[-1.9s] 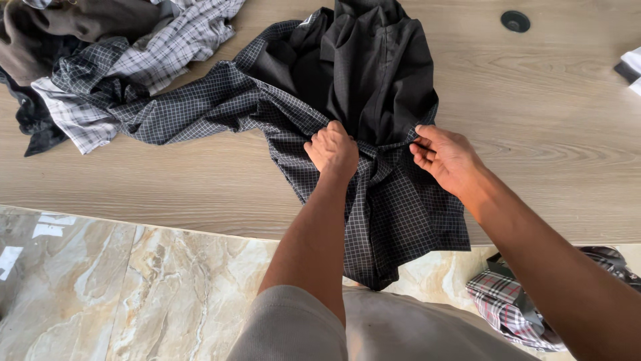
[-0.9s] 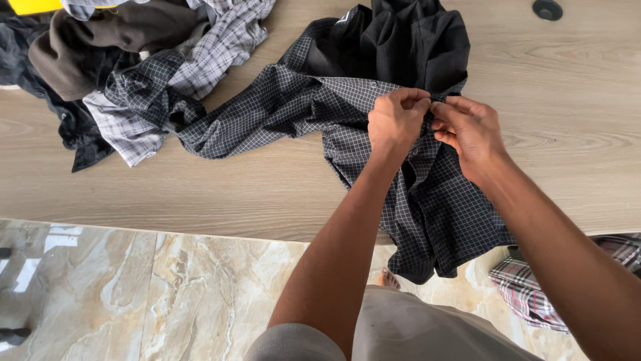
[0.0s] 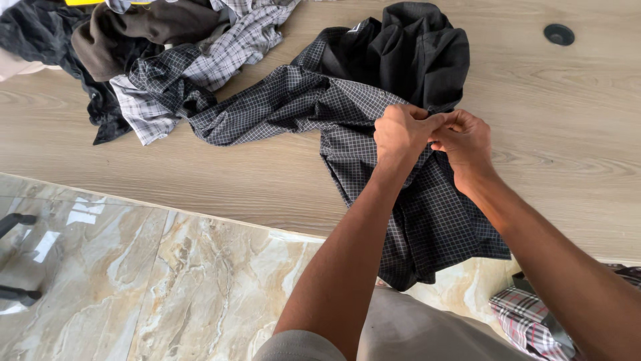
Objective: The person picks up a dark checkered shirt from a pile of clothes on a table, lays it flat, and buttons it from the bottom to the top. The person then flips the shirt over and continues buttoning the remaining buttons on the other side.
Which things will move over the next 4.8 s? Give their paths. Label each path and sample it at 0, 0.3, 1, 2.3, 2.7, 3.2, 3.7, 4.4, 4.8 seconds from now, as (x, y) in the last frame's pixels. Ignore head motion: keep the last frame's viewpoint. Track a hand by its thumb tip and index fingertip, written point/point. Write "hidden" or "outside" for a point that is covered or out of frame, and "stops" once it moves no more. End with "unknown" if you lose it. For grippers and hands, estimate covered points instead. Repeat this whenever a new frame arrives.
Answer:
dark checkered shirt: (421, 168) (424, 172) (418, 177) (402, 160) (401, 157) (405, 160) (406, 159) (407, 158) (417, 153)
left hand: (440, 119)/(426, 124) (423, 117)/(421, 125) (413, 123)/(390, 112) (377, 125)/(366, 122) (382, 116)/(370, 110) (391, 119)/(383, 124) (387, 122)/(379, 129) (384, 139)/(377, 134) (416, 64)/(411, 64)
right hand: (426, 129)/(432, 127) (420, 129)/(428, 132) (422, 130)/(422, 131) (453, 127)/(448, 137) (449, 126)/(448, 134) (481, 97)/(479, 93) (465, 120)/(472, 96) (449, 114)/(454, 116) (463, 80)/(463, 86)

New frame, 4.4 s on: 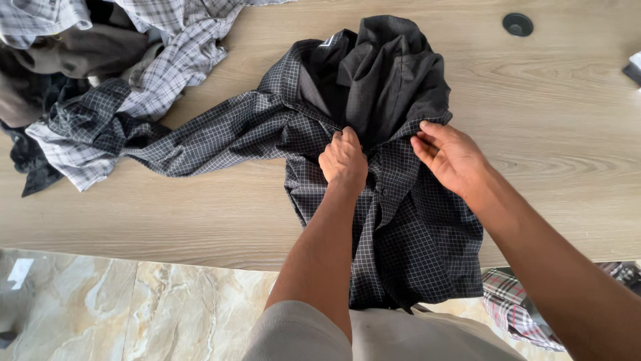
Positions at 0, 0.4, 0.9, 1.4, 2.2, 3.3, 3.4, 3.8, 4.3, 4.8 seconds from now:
dark checkered shirt: (385, 170) (393, 169) (404, 177) (399, 174) (405, 167) stops
left hand: (359, 150)/(351, 145) (382, 75)/(378, 74) (409, 101)/(408, 96) (411, 108)/(410, 104) (407, 103)/(408, 100) (408, 100)/(410, 96) (408, 101)/(410, 97) (407, 107)/(410, 101) (403, 109)/(407, 102) (399, 105)/(400, 99)
right hand: (423, 123)/(428, 124) (435, 88)/(435, 95) (419, 101)/(425, 112) (415, 103)/(422, 113) (418, 107)/(419, 113) (416, 101)/(416, 109) (416, 102)/(415, 110) (416, 106)/(416, 112) (413, 113)/(412, 117) (418, 105)/(412, 112)

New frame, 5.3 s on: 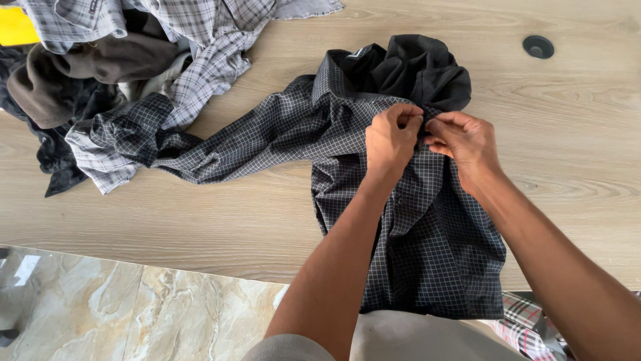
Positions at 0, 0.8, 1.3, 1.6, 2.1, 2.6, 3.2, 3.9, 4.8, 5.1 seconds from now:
left hand: (418, 117)/(419, 113) (441, 118)/(428, 118) (422, 111)/(422, 121) (417, 112)/(410, 113) (425, 115)/(422, 121) (421, 115)/(419, 120) (420, 122)/(420, 119) (411, 120)/(394, 112) (424, 119)/(413, 120) (418, 120)/(418, 118)

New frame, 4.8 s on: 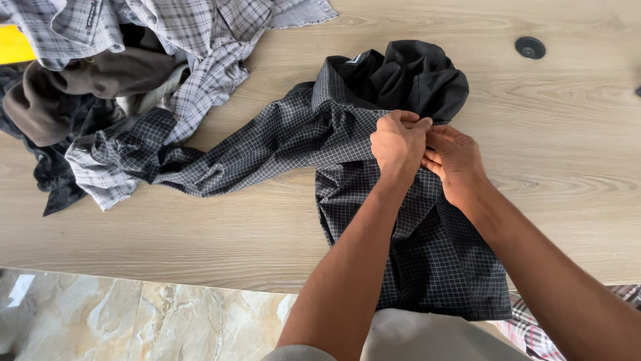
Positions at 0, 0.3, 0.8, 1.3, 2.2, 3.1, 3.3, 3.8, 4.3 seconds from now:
dark checkered shirt: (421, 191) (422, 189) (424, 191) (420, 190) (430, 199) (431, 188) stops
left hand: (424, 121)/(413, 122) (418, 122)/(417, 120) (420, 126)/(413, 118) (417, 119)/(406, 111) (425, 122)/(416, 111) (427, 122)/(425, 125) (428, 121)/(426, 129) (432, 126)/(430, 135) (427, 128)/(428, 138)
right hand: (422, 130)/(419, 134) (428, 130)/(429, 133) (429, 127)/(427, 137) (438, 127)/(437, 133) (438, 123)/(434, 133) (435, 129)/(434, 130) (432, 132)/(433, 133) (430, 134)/(437, 138) (439, 133)/(441, 139)

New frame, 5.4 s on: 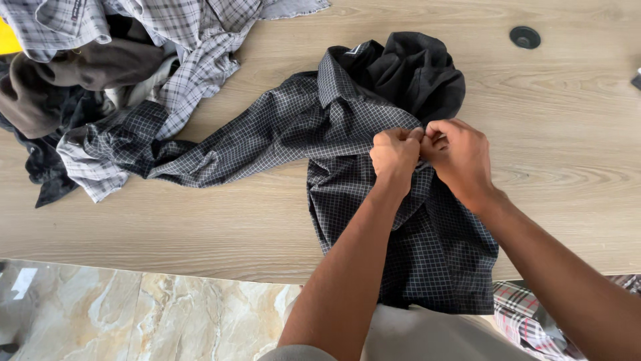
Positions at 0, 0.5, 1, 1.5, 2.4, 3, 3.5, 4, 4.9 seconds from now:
dark checkered shirt: (421, 180) (426, 185) (422, 178) (415, 184) (394, 160) (402, 155) (398, 171) (404, 161) (392, 175)
left hand: (420, 129)/(417, 140) (422, 124)/(417, 136) (420, 119)/(421, 132) (422, 132)/(418, 144) (328, 32)/(331, 38) (343, 31)/(336, 33) (353, 75)/(361, 81) (373, 44)/(383, 61) (378, 102)/(376, 110)
right hand: (419, 141)/(426, 138) (428, 131)/(430, 138) (424, 133)/(428, 128) (439, 102)/(445, 109) (448, 89)/(435, 108) (439, 53)/(456, 36) (442, 101)/(440, 108) (452, 52)/(432, 57) (411, 84)/(404, 94)

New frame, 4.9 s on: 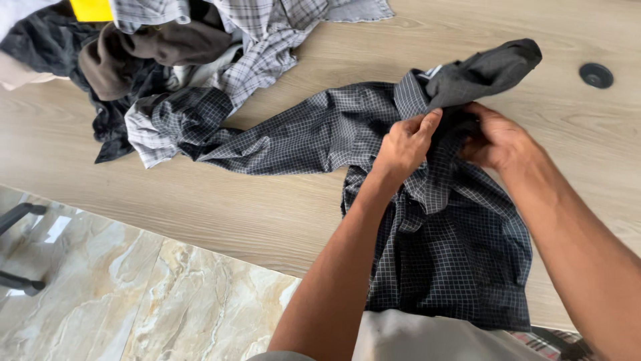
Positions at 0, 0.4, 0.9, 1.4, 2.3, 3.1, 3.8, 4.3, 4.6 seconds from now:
dark checkered shirt: (433, 191) (459, 184) (475, 170) (470, 166) (455, 183) (451, 182) (483, 199) (490, 212) (492, 209)
left hand: (434, 114)/(428, 122) (510, 61)/(508, 45) (501, 38)/(489, 29) (494, 69)/(479, 9) (446, 129)/(428, 129) (452, 118)/(445, 120) (545, 120)/(540, 118) (527, 152)/(524, 148) (528, 153)/(526, 152)
right hand: (466, 100)/(457, 109) (584, 65)/(573, 60) (621, 99)/outside (636, 37)/(623, 27) (508, 156)/(518, 157) (520, 169)/(517, 174) (555, 126)/(552, 136) (541, 159)/(543, 163) (526, 164)/(529, 166)

